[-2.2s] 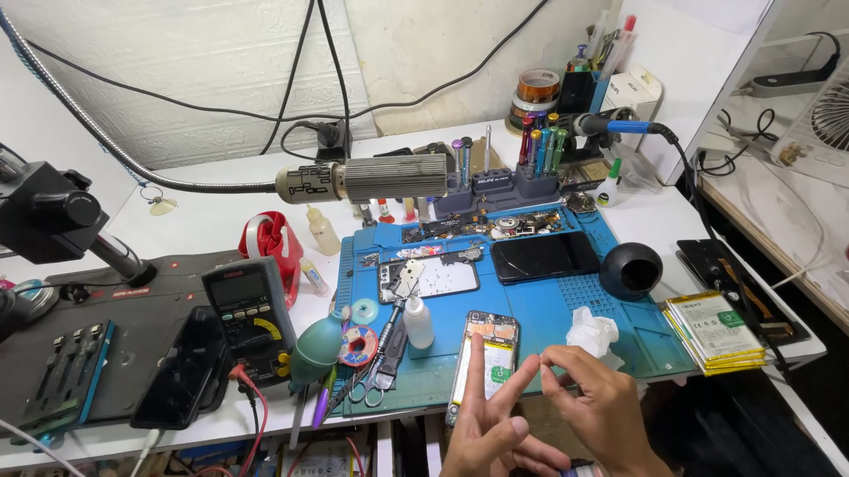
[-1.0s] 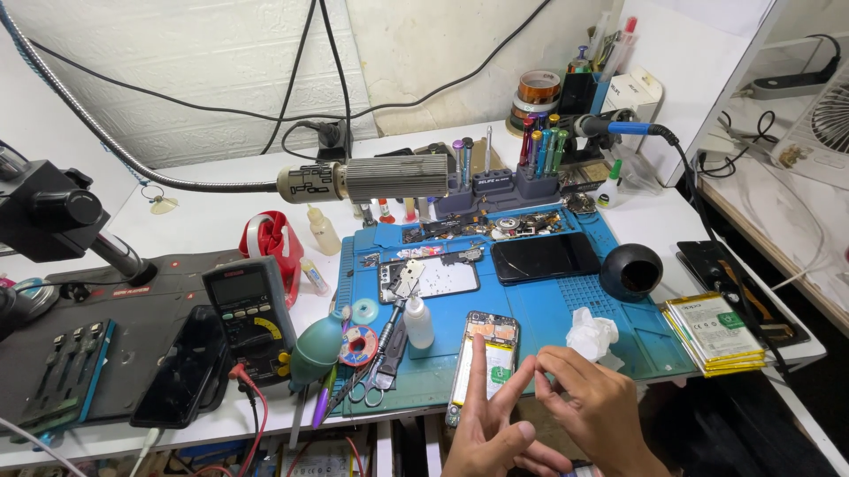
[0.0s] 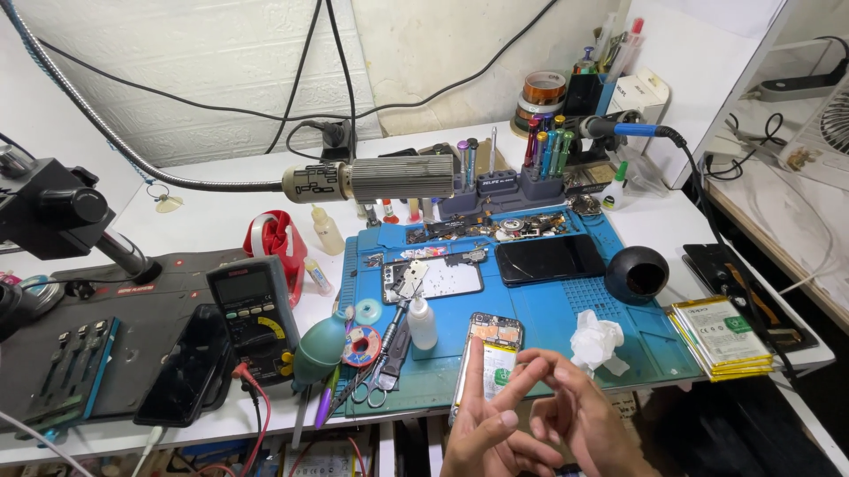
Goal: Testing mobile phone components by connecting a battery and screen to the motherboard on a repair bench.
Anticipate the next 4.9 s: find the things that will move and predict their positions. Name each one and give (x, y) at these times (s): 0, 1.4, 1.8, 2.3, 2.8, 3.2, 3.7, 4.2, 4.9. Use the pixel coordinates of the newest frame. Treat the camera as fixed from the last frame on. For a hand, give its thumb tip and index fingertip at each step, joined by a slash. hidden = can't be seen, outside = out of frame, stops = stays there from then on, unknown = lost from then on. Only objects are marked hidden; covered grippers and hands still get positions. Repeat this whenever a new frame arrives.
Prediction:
opened phone with exposed battery: (492, 366) (492, 366) (492, 366) (492, 366) (492, 366) (492, 366) (492, 366) (511, 358) (533, 432)
left hand: (516, 407)/(478, 344) (500, 395)/(428, 336) (444, 376)/(381, 328) (499, 385)/(447, 333) (515, 399)/(457, 335) (518, 397)/(429, 330) (529, 411)/(464, 339) (518, 406)/(481, 312) (540, 392)/(451, 319)
right hand: (554, 361)/(517, 360) (544, 373)/(521, 345) (519, 414)/(493, 368) (537, 381)/(529, 343) (531, 386)/(520, 375) (540, 378)/(530, 375) (568, 362)/(546, 352) (556, 374)/(543, 359) (537, 385)/(522, 402)

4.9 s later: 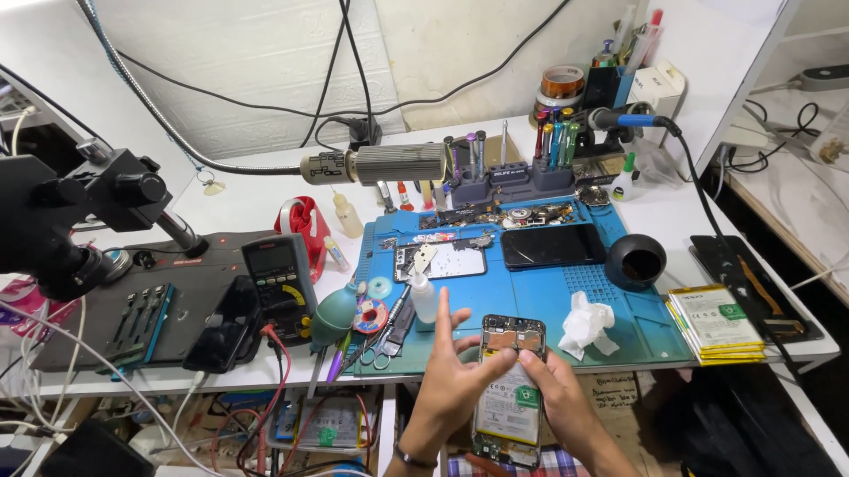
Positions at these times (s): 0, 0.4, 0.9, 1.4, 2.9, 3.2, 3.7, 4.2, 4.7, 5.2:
opened phone with exposed battery: (509, 391) (499, 393) (493, 383) (496, 385) (488, 387) (509, 376) (542, 326) (549, 325) (506, 359) (520, 348)
left hand: (511, 351)/(443, 290) (507, 353)/(504, 336) (504, 356)/(498, 346) (508, 352)/(500, 346) (504, 357)/(493, 354) (479, 328)/(462, 295) (489, 345)/(515, 337) (494, 347)/(515, 341) (487, 340)/(507, 331) (505, 359)/(509, 317)
right hand: (521, 354)/(508, 370) (503, 370)/(490, 381) (500, 367)/(478, 373) (525, 364)/(508, 364) (505, 368)/(481, 374) (544, 345)/(517, 367) (598, 322)/(549, 303) (551, 338)/(559, 311) (507, 364)/(505, 336) (530, 345)/(519, 317)

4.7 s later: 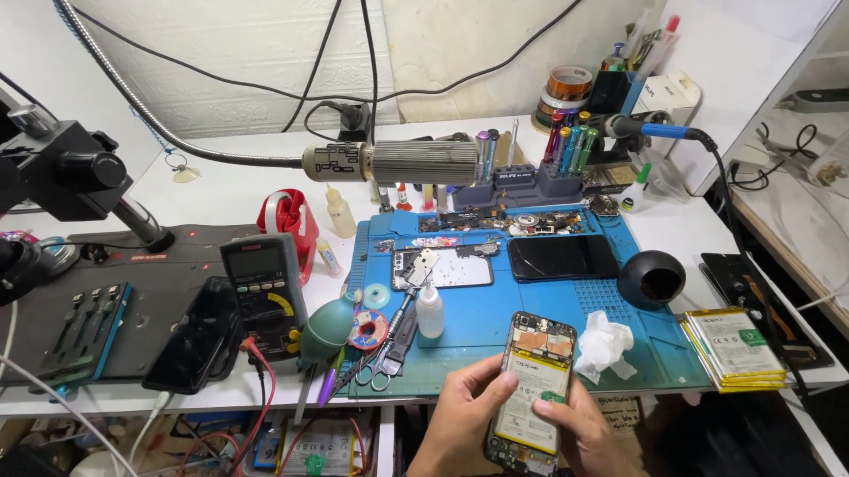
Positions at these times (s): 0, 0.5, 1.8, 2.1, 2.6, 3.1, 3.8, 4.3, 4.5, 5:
opened phone with exposed battery: (533, 395) (551, 385) (549, 390) (546, 382) (550, 391) (563, 414) (553, 417) (552, 419) (551, 420) (543, 419)
dark metal precision screwdriver: (401, 314) (401, 314) (401, 314) (401, 314) (401, 314) (401, 314) (409, 304) (369, 284) (342, 272) (469, 377)
left hand: (517, 375)/(534, 363) (545, 405)/(538, 348) (521, 377)/(529, 364) (532, 389)/(522, 347) (534, 402)/(535, 358) (555, 424)/(559, 388) (395, 317)/(395, 320) (379, 295)/(370, 301) (362, 284)/(356, 271) (476, 380)/(427, 352)
right hand: (534, 401)/(524, 364) (561, 380)/(542, 344) (555, 387)/(545, 344) (551, 390)/(561, 327) (588, 363)/(581, 321) (579, 368)/(562, 361) (573, 375)/(556, 369) (574, 377)/(556, 372) (571, 376)/(555, 375) (565, 378)/(549, 372)

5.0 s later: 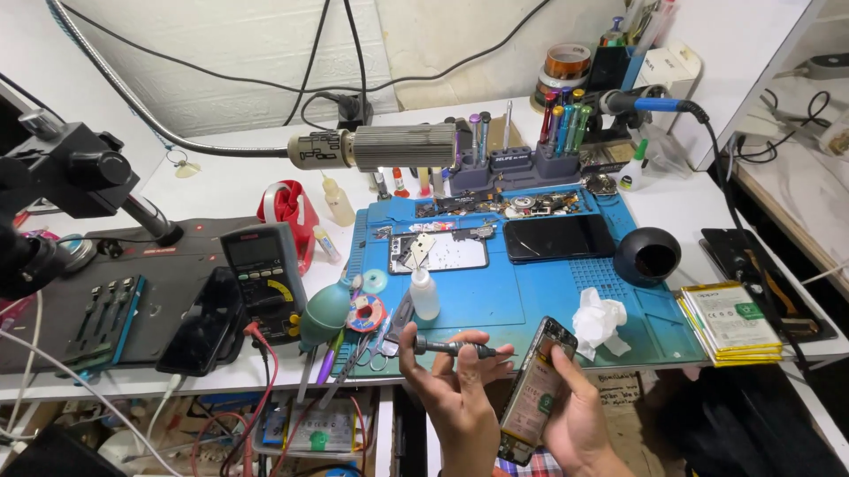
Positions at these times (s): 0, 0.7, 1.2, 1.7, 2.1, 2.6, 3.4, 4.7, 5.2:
left hand: (462, 350)/(417, 325) (468, 354)/(432, 337) stops

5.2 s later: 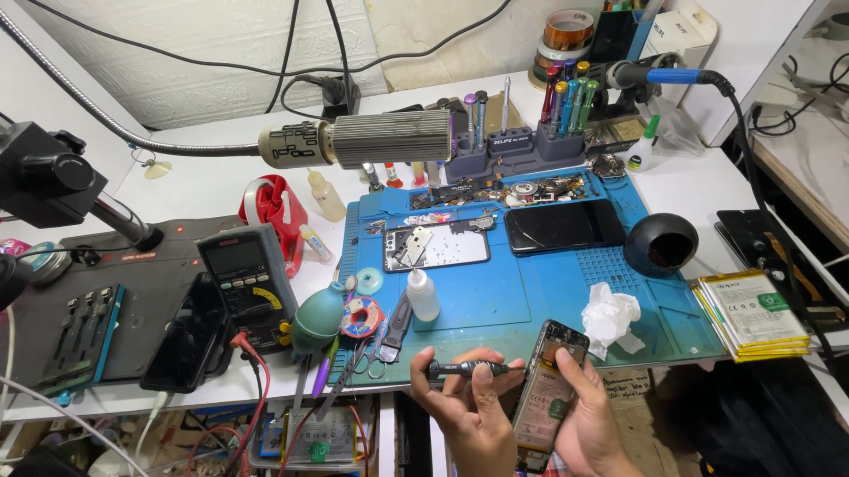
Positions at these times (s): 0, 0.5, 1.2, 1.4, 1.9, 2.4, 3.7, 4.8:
dark metal precision screwdriver: (474, 368) (471, 369) (470, 369) (470, 368) (470, 367) (471, 366) (471, 366) (450, 333)
left hand: (480, 369)/(440, 351) (479, 368)/(437, 352) (479, 367)/(438, 349) (479, 367)/(438, 351) (481, 368)/(440, 350) (481, 368)/(439, 349) (480, 369)/(438, 350) (462, 349)/(436, 324)

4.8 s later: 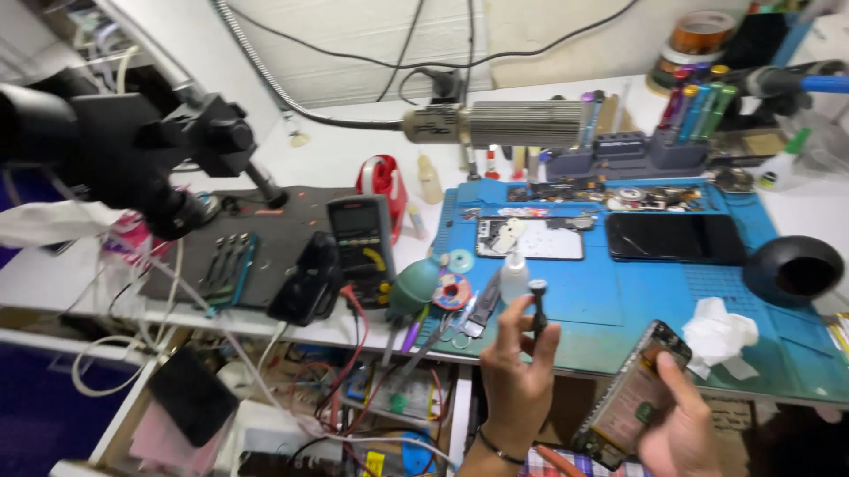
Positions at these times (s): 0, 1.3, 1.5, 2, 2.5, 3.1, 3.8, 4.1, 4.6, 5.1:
opened phone with exposed battery: (633, 395) (612, 396) (614, 396) (612, 403) (471, 327) (389, 241) (382, 249) (382, 249) (375, 245) (364, 233)
white charging cable: (277, 333) (266, 330) (263, 329) (250, 344) (309, 285) (309, 295) (304, 299) (302, 299) (304, 296) (315, 294)
left hand: (555, 327)/(532, 300) (283, 323)/(275, 318) (278, 320)/(278, 321) (266, 343)/(264, 330) (322, 292)/(309, 285) (317, 301)/(301, 297) (315, 304)/(296, 299) (309, 306)/(297, 296) (302, 302)/(309, 301) (310, 295)/(326, 307)
right hand: (663, 355)/(648, 346) (643, 355)/(643, 347) (645, 358)/(641, 348) (639, 368)/(632, 351) (499, 292)/(498, 277) (411, 210)/(412, 215) (402, 215)/(396, 221) (400, 216)/(396, 225) (395, 213)/(400, 221) (380, 203)/(392, 205)

